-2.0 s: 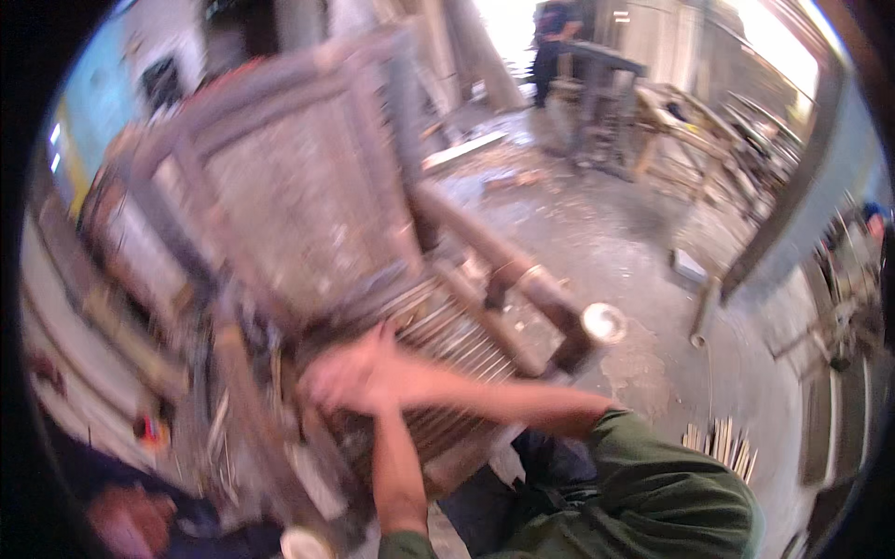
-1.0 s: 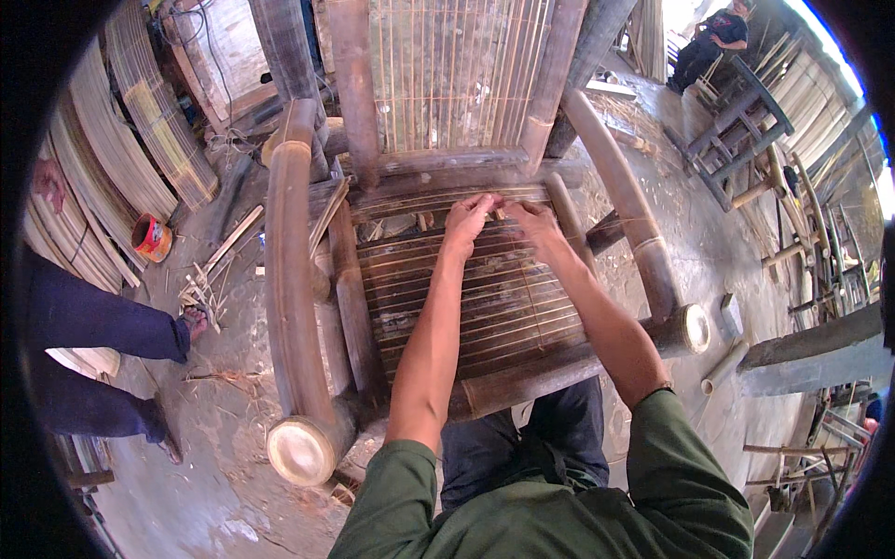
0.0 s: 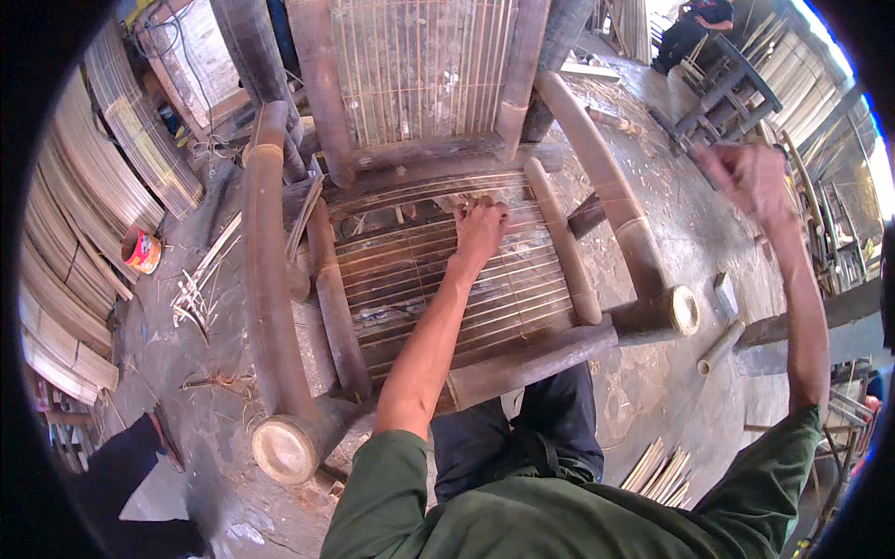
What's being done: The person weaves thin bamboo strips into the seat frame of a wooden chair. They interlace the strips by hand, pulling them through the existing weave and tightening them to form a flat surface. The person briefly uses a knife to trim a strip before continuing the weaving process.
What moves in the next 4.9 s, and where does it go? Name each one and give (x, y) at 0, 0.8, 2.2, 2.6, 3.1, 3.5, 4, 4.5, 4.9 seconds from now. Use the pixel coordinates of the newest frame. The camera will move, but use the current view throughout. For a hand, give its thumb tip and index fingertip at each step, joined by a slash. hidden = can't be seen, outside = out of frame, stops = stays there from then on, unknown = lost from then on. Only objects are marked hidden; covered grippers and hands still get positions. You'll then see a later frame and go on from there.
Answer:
thin bamboo binding strip: (615, 189) (479, 188) (496, 255) stops
thin bamboo binding strip: hidden hidden (420, 276) (419, 236) (422, 228) (441, 189) (405, 218) (400, 219) (410, 219)
left hand: (506, 218)/(501, 215) (470, 192)/(465, 196) (394, 222)/(388, 226) (401, 223)/(397, 233) (400, 221)/(395, 230) (414, 222)/(396, 225) (394, 220)/(389, 230) (376, 202)/(389, 212) (389, 205)/(391, 217)
right hand: (701, 154)/(722, 168) (488, 178)/(487, 182) (516, 226)/(517, 202) (433, 239)/(439, 232) (431, 230)/(441, 227) (503, 158)/(484, 143) (399, 205)/(406, 218) (405, 225)/(397, 223) (443, 198)/(446, 194)

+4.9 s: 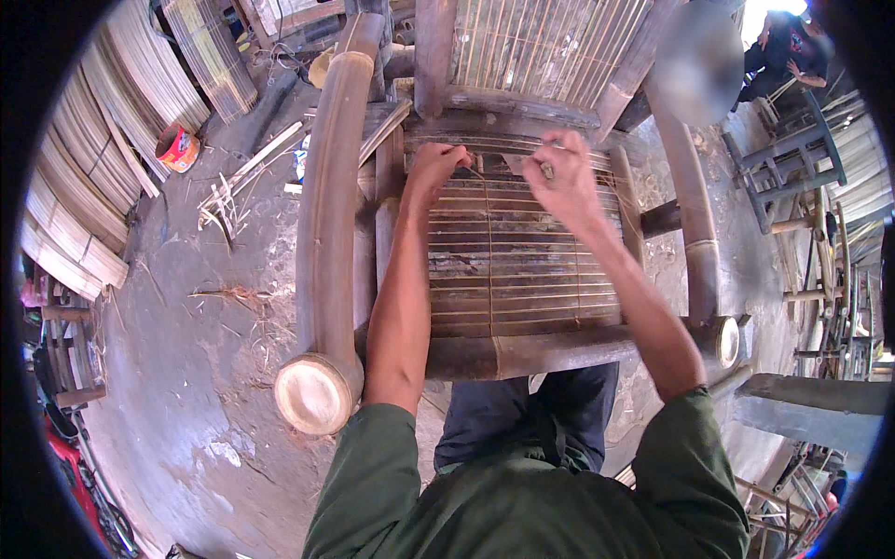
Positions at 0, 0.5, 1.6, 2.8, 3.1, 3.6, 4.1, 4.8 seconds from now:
thin bamboo binding strip: (576, 259) (576, 259) (576, 259) (576, 259) (581, 266) (590, 271) (585, 275) (570, 248)
thin bamboo binding strip: (489, 170) (583, 178) (487, 128) (502, 246) stops
left hand: (468, 150)/(467, 163) (508, 181)/(503, 167) (483, 130)/(474, 136) (591, 199)/(571, 160) (607, 349)/(606, 302) (617, 442)/(631, 405) (580, 226)/(578, 214) (572, 183)/(549, 171)
right hand: (535, 159)/(539, 155) (737, 164)/(717, 211) (482, 168)/(482, 158) (652, 415)/(641, 412) (625, 437)/(621, 429) (586, 254)/(582, 256) (650, 396)/(635, 400) (632, 413)/(619, 410)

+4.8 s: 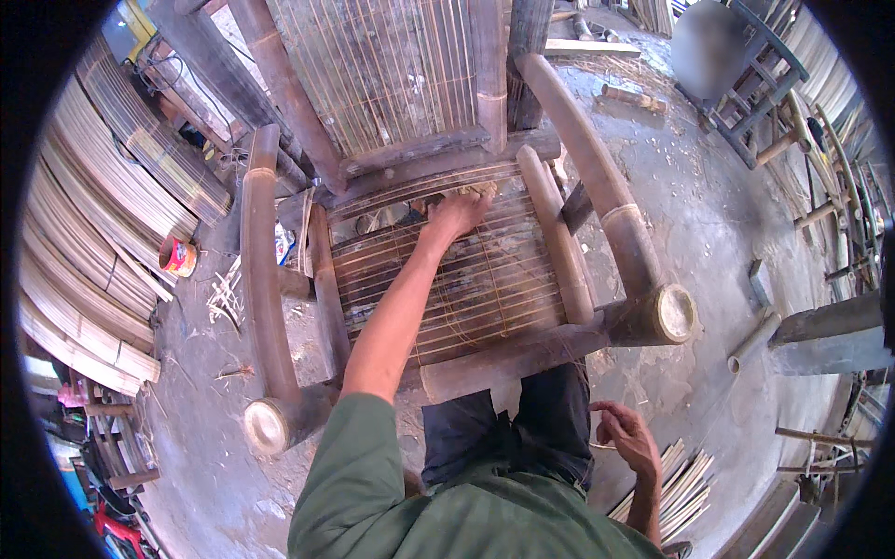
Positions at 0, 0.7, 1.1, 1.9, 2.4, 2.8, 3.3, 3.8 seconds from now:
left hand: (490, 201)/(472, 197) (457, 203)/(446, 181) (453, 206)/(444, 186) (444, 209)/(437, 188) (453, 206)/(447, 185) (459, 200)/(452, 191) stops
right hand: (605, 412)/(593, 411) (480, 214)/(482, 196) (459, 201)/(478, 204) (454, 196)/(477, 198) (457, 198)/(475, 193) (491, 200)/(493, 193) (515, 228)/(514, 219) (463, 195)/(464, 183)

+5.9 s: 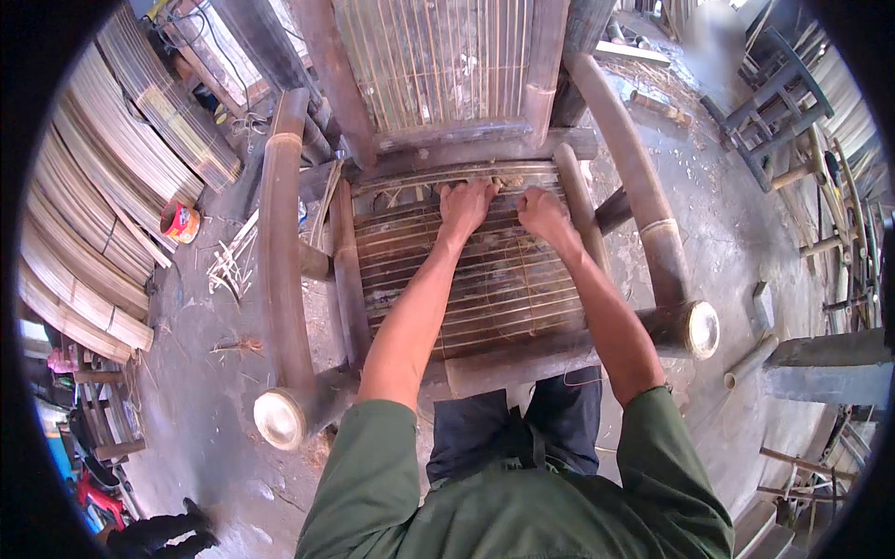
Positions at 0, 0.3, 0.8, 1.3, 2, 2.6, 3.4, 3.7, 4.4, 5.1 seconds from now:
thin bamboo binding strip: (509, 203) (503, 173) (499, 179) (491, 180) (482, 178) (536, 174) (460, 156) (479, 156) (508, 175) (517, 244)
left hand: (493, 186)/(485, 193) (487, 188)/(478, 189) (488, 183)/(484, 185) (482, 179)/(478, 179) (478, 162)/(487, 166) (482, 177)/(475, 175) (471, 166)/(472, 165) (490, 166)/(487, 170) (493, 194)/(494, 190) (425, 199)/(417, 202)
right hand: (519, 202)/(526, 203) (537, 157)/(530, 149) (512, 176)/(515, 173) (498, 172)/(496, 187) (494, 182)/(492, 182) (605, 157)/(604, 161) (525, 180)/(532, 172) (500, 173)/(508, 171) (539, 143)/(536, 154) (438, 215)/(453, 209)

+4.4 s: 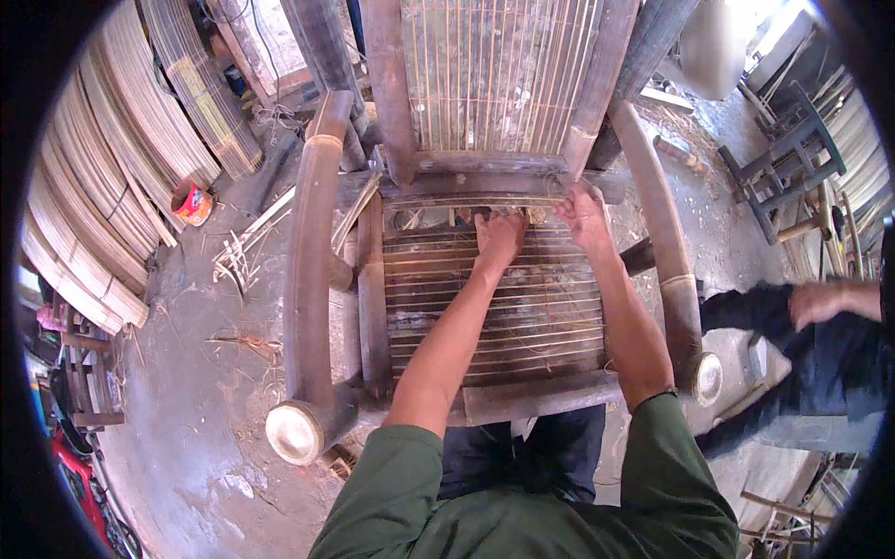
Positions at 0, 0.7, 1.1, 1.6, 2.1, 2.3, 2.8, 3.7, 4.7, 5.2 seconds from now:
thin bamboo binding strip: (545, 212) (549, 283) stops
thin bamboo binding strip: hidden (463, 241) (491, 193) (458, 217) (454, 219) (452, 206) (452, 213) (545, 182) (445, 191) (464, 223)
left hand: (523, 227)/(524, 223) (457, 223)/(447, 224) (456, 214)/(441, 223) (450, 212)/(441, 224) (446, 212)/(443, 219) (434, 195)/(446, 203) (438, 207)/(435, 215) (468, 223)/(461, 217) (442, 201)/(436, 209) (450, 222)/(456, 217)
right hand: (574, 184)/(569, 193) (469, 241)/(483, 237) (605, 158)/(591, 148) (474, 207)/(480, 208) (452, 210)/(451, 223) (457, 218)/(451, 219) (519, 208)/(517, 209) (714, 77)/(691, 97) (462, 194)/(462, 202) (496, 188)/(495, 202)

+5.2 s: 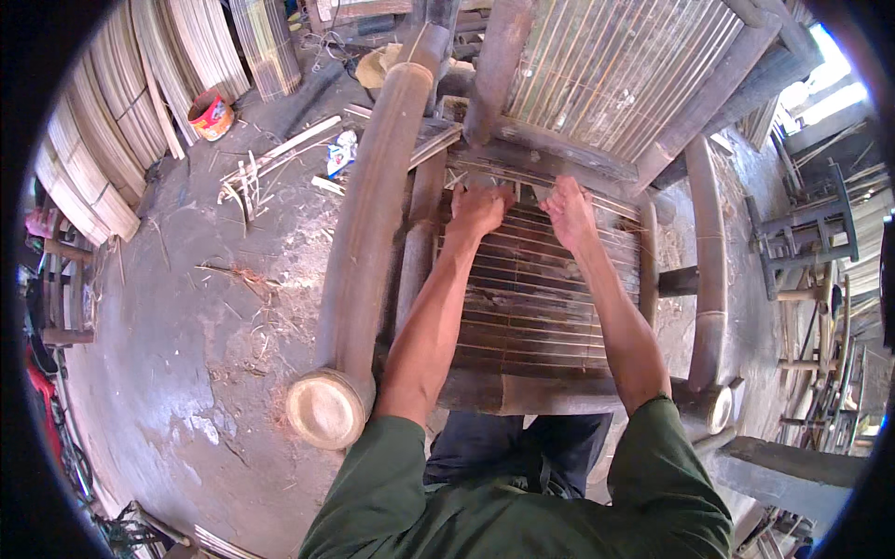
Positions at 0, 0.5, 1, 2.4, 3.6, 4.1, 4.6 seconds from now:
thin bamboo binding strip: (585, 307) (585, 307) (585, 307) (544, 382) (565, 315) (534, 321) (521, 341)
thin bamboo binding strip: (526, 204) (559, 218) (548, 281) stops
dark flat bamboo slat: (540, 182) (540, 182) (540, 182) (540, 182) (535, 204) stops
left hand: (500, 197)/(505, 194) (500, 193)/(491, 195) (528, 187)/(519, 184) (642, 265)/(642, 250) (570, 207)/(560, 202) (489, 182)/(473, 190) (569, 207)/(549, 208)
right hand: (561, 176)/(557, 191) (623, 239)/(628, 239) (610, 478)/(602, 472) (570, 483)/(565, 481) (615, 297)/(613, 298) (604, 265)/(602, 260) (609, 265)/(611, 257)

